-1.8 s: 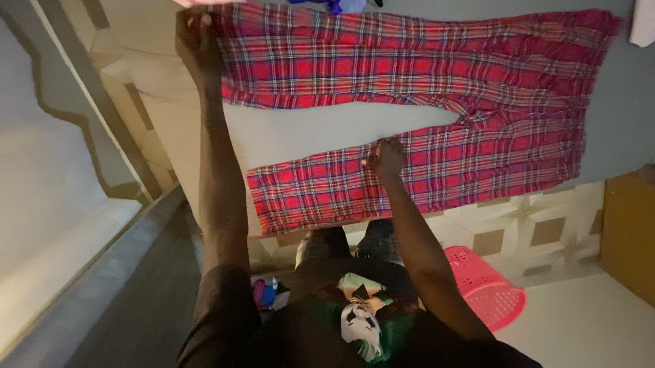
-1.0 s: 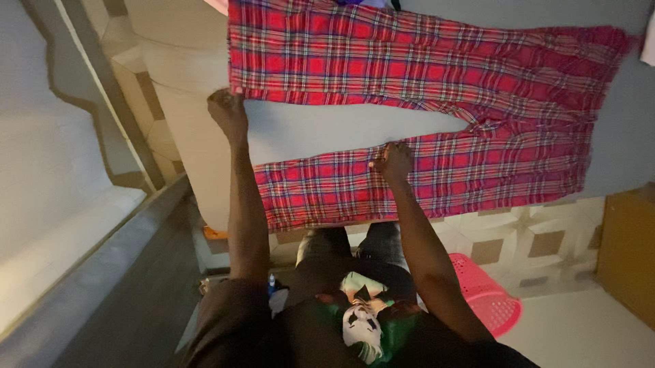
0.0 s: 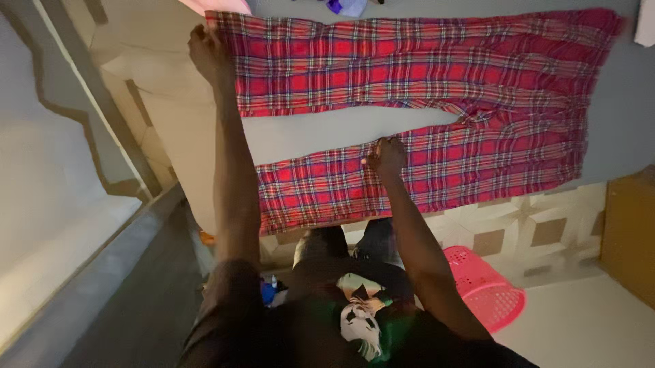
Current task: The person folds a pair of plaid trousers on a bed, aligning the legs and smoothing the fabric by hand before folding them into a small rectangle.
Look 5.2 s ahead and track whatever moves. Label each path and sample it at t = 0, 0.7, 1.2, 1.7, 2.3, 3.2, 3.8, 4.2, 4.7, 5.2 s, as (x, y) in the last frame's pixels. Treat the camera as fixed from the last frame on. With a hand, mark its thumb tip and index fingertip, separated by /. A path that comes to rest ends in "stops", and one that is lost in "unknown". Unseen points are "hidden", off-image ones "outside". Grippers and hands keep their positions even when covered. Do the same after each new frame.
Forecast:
red plaid trousers: (442, 87) (440, 88) (438, 90) (442, 89) (452, 92) (435, 87) (428, 88) (429, 90) (432, 89) (441, 83)
left hand: (216, 21)/(200, 25) outside (212, 5)/(208, 11) (237, 85)/(219, 93) (244, 88)/(231, 74) (429, 47)/(428, 33) (426, 34)/(427, 23) (421, 33)/(426, 17) (427, 18)/(432, 0) (437, 4)/outside
right hand: (360, 160)/(383, 142) (363, 161)/(383, 150) (358, 159)/(383, 149) (362, 160)/(384, 148) (371, 158)/(390, 144) (447, 94)/(453, 94) (431, 102)/(444, 94) (436, 103)/(447, 93) (435, 104)/(447, 95) (448, 87)/(455, 99)

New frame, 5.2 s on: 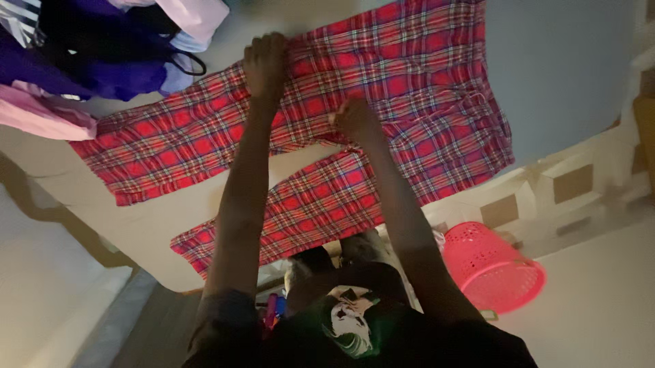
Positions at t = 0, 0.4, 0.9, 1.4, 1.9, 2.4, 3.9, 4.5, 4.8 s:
red plaid trousers: (319, 118) (326, 119) (323, 121) (328, 146) (317, 169) (306, 168) (338, 163) (338, 178) (324, 152)
left hand: (279, 48)/(279, 42) (275, 53)/(267, 45) (152, 122)/(151, 123) (136, 209)/(137, 204) (193, 258)/(188, 258) (208, 269)/(208, 266) (240, 187)/(233, 170) (221, 220)/(213, 213) (191, 207)/(185, 205)
right hand: (338, 111)/(350, 119) (432, 14)/(434, 2) outside (521, 27)/(521, 30) (512, 112)/(515, 111) (483, 148)/(484, 145) (455, 94)/(482, 65) (459, 92)/(470, 75) (479, 52)/(492, 35)

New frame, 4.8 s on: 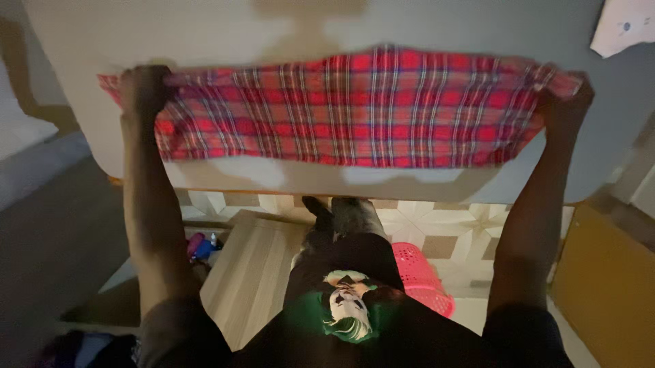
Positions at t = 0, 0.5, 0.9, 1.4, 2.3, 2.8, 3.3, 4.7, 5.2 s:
red plaid trousers: (348, 110) (338, 73) (334, 76) (326, 67) (332, 86) (333, 87) (333, 87) (339, 88) (323, 79)
left hand: (174, 88)/(167, 82) (177, 66)/(143, 61) (216, 123)/(220, 122) (211, 107)/(216, 106) (136, 108)/(137, 111) (178, 100)/(161, 80) (106, 42)/(71, 14) (103, 8)/(96, 6) (48, 3)/(71, 9)
right hand: (544, 91)/(564, 80) (557, 74)/(564, 83) (457, 130)/(444, 139) (425, 121)/(423, 127) (374, 141)/(376, 143) (318, 117)/(342, 107) (264, 88)/(286, 65) (258, 84)/(279, 61) (255, 82)/(278, 58)

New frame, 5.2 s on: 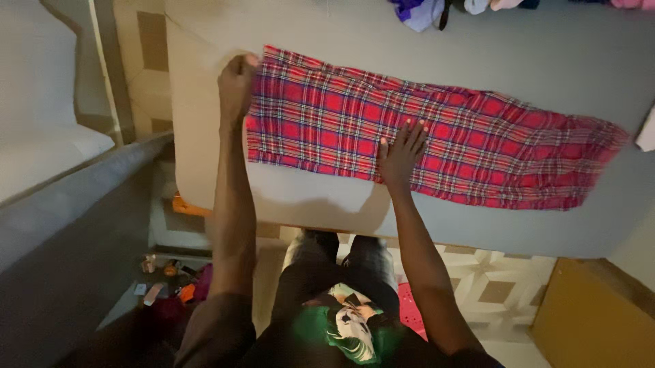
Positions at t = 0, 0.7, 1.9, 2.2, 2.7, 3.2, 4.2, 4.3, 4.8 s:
red plaid trousers: (430, 138) (430, 141) (451, 153) (447, 150) (454, 149) (465, 152) (474, 159) (477, 158) (473, 155)
left hand: (247, 56)/(253, 60) (269, 71)/(265, 65) (548, 125)/(532, 120) (522, 115)/(509, 112) (513, 88)/(502, 86) (542, 98)/(537, 89) (609, 138)/(619, 141) (615, 133)/(624, 137) (602, 142)/(607, 135)
right hand: (383, 137)/(410, 120) (442, 124)/(454, 102) (615, 164)/(626, 159) (610, 149)/(606, 152) (599, 185)/(599, 191) (601, 210)/(612, 213) (572, 210)/(583, 214) (580, 209)/(590, 211) (577, 211)/(574, 217)

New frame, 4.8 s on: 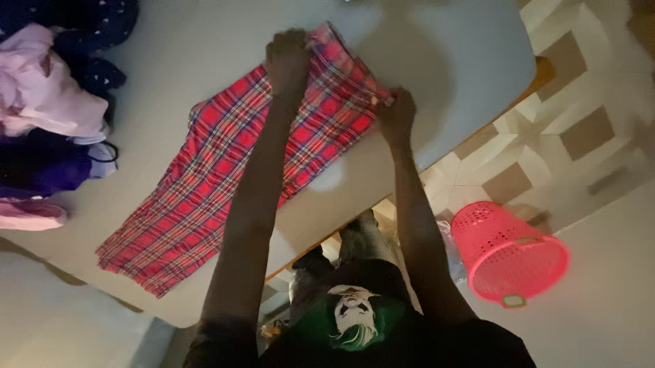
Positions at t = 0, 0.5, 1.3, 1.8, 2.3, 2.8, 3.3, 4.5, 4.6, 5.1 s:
red plaid trousers: (241, 162) (254, 152) (252, 140) stops
left hand: (307, 36)/(300, 30) (331, 39)/(328, 25) (267, 126)/(239, 107) (207, 138)/(177, 125) (177, 179)/(151, 176) (231, 180)/(209, 165) (107, 222)/(82, 218) (119, 245)/(102, 248) (129, 236)/(109, 239) (317, 173)/(296, 154)
right hand: (372, 98)/(387, 97) (384, 103)/(397, 91) (319, 78)/(324, 49) (326, 80)/(334, 50) (255, 139)/(250, 112) (224, 154)/(223, 127) (225, 140)/(226, 115) (237, 152)/(236, 126) (257, 158)/(260, 129) (395, 117)/(399, 111)

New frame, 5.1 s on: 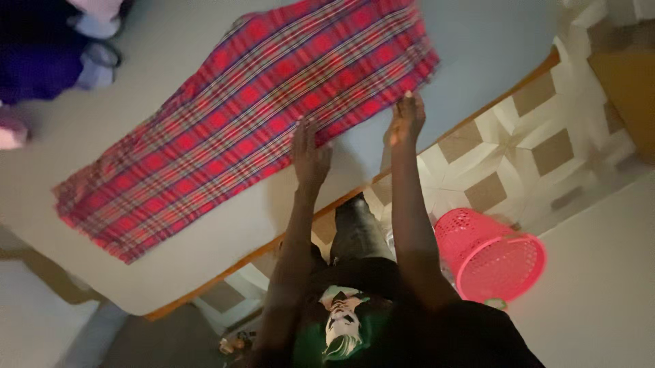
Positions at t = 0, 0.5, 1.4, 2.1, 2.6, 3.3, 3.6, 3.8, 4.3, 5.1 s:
red plaid trousers: (256, 118) (238, 132) (247, 116) (209, 142) (219, 137) (239, 132) stops
left hand: (329, 143)/(309, 120) (378, 90)/(360, 62) (334, 87)/(327, 67) (194, 206)/(181, 195) (180, 219)/(172, 213) (187, 171)/(163, 159) (203, 154)/(177, 143) (216, 138)/(196, 119) (208, 147)/(183, 132) (198, 190)/(168, 191)
right hand: (410, 96)/(411, 93) (385, 84)/(389, 75) (309, 25)/(323, 1) (138, 183)/(125, 157) (133, 186)/(122, 169) (228, 150)/(216, 124) (246, 115)/(246, 82) (219, 126)/(203, 99) (238, 111)/(227, 84) (335, 103)/(339, 81)

